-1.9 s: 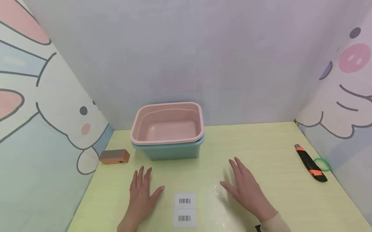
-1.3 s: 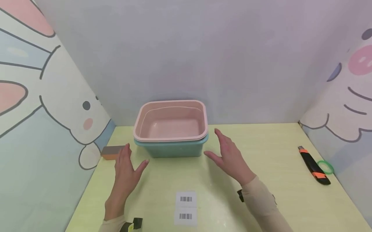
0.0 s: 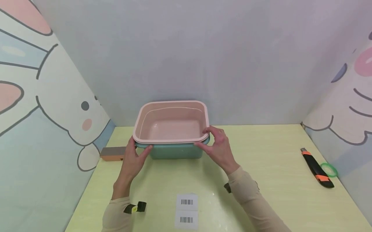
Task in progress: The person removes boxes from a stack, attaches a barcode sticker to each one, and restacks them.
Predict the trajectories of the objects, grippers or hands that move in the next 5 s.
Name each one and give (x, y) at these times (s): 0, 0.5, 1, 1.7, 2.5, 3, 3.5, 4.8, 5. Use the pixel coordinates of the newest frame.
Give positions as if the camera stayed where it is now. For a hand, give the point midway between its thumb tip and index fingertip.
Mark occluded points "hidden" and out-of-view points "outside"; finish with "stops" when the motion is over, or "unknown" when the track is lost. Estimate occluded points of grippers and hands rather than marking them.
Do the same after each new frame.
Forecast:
pink plastic tub: (172, 122) (172, 122) (172, 108) (240, 104) (256, 124) (250, 134) (248, 136) stops
left hand: (143, 139) (144, 138) (143, 139) (142, 139) (142, 139) (143, 139) (142, 139) (145, 174) (157, 188)
right hand: (199, 139) (199, 142) (209, 125) (281, 125) (294, 144) (286, 151) (282, 154) (249, 182) (228, 193)

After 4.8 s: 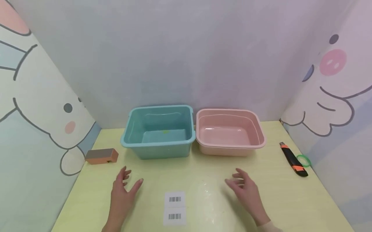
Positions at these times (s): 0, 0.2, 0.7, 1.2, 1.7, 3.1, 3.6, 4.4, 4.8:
white barcode sticker: (175, 199) (175, 199) (175, 199) (170, 200) (172, 191) (179, 194) (186, 186) (197, 178) (184, 188)
white barcode sticker: (175, 217) (175, 217) (175, 217) (171, 219) (172, 207) (181, 207) (179, 206) (173, 204) (172, 202)
white sticker backing sheet: (175, 208) (175, 208) (175, 208) (172, 210) (172, 200) (179, 202) (180, 198) (174, 197) (174, 196)
left hand: (132, 174) (145, 187) (167, 207) (171, 208) (164, 198) (180, 201) (173, 199) (164, 197) (183, 196)
right hand: (233, 176) (214, 188) (187, 214) (176, 211) (182, 200) (180, 201) (193, 191) (206, 183) (192, 192)

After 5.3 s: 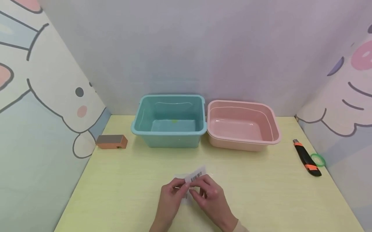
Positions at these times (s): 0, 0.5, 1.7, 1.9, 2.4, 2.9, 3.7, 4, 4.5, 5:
white barcode sticker: (196, 175) (189, 176) (169, 141) stops
left hand: (190, 186) (181, 184) (162, 148) (161, 146) (160, 146) (159, 145) (163, 145) (162, 146) (166, 147) (163, 145)
right hand: (190, 192) (198, 180) (176, 147) (177, 147) (176, 148) (179, 150) (173, 146) stops

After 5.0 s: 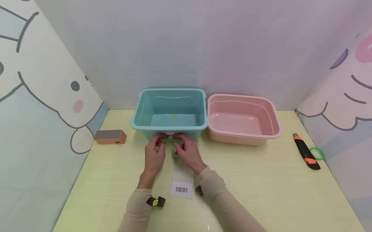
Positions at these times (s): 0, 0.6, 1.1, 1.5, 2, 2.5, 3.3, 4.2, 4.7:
white barcode sticker: (181, 189) (181, 189) (181, 189) (181, 189) (191, 184) (192, 183) (190, 187) (191, 184) (197, 179)
white sticker backing sheet: (183, 182) (183, 182) (183, 182) (183, 182) (189, 178) (191, 177) (189, 179) (181, 174) (184, 174)
left hand: (163, 141) (167, 142) (160, 163) (171, 185) (178, 182) (179, 180) (177, 181) (173, 178) (186, 189)
right hand: (173, 141) (174, 141) (195, 162) (196, 186) (195, 181) (199, 177) (198, 185) (202, 186) (206, 181)

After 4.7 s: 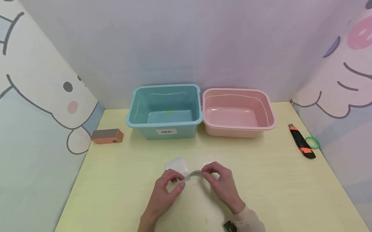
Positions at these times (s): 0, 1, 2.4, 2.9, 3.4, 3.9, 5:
white barcode sticker: (194, 174) (195, 166) (236, 136) (236, 135) stops
left hand: (183, 184) (185, 173) (228, 140) (228, 138) stops
right hand: (202, 176) (205, 173) (248, 140) (248, 138) (247, 136) (247, 136) (243, 135)

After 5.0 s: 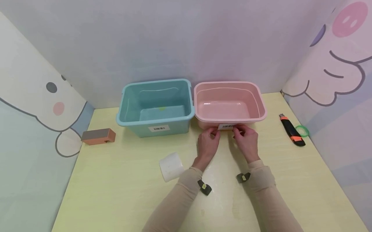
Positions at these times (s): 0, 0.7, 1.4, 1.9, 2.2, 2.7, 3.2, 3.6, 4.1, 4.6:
left hand: (220, 131) (227, 131) (228, 130) (225, 130) (225, 130) (224, 129) (224, 130) (224, 130) (227, 128) (217, 129)
right hand: (235, 128) (234, 128) (232, 129) (227, 130) (227, 130) (234, 127) (236, 129) (233, 129) (232, 126) (242, 126)

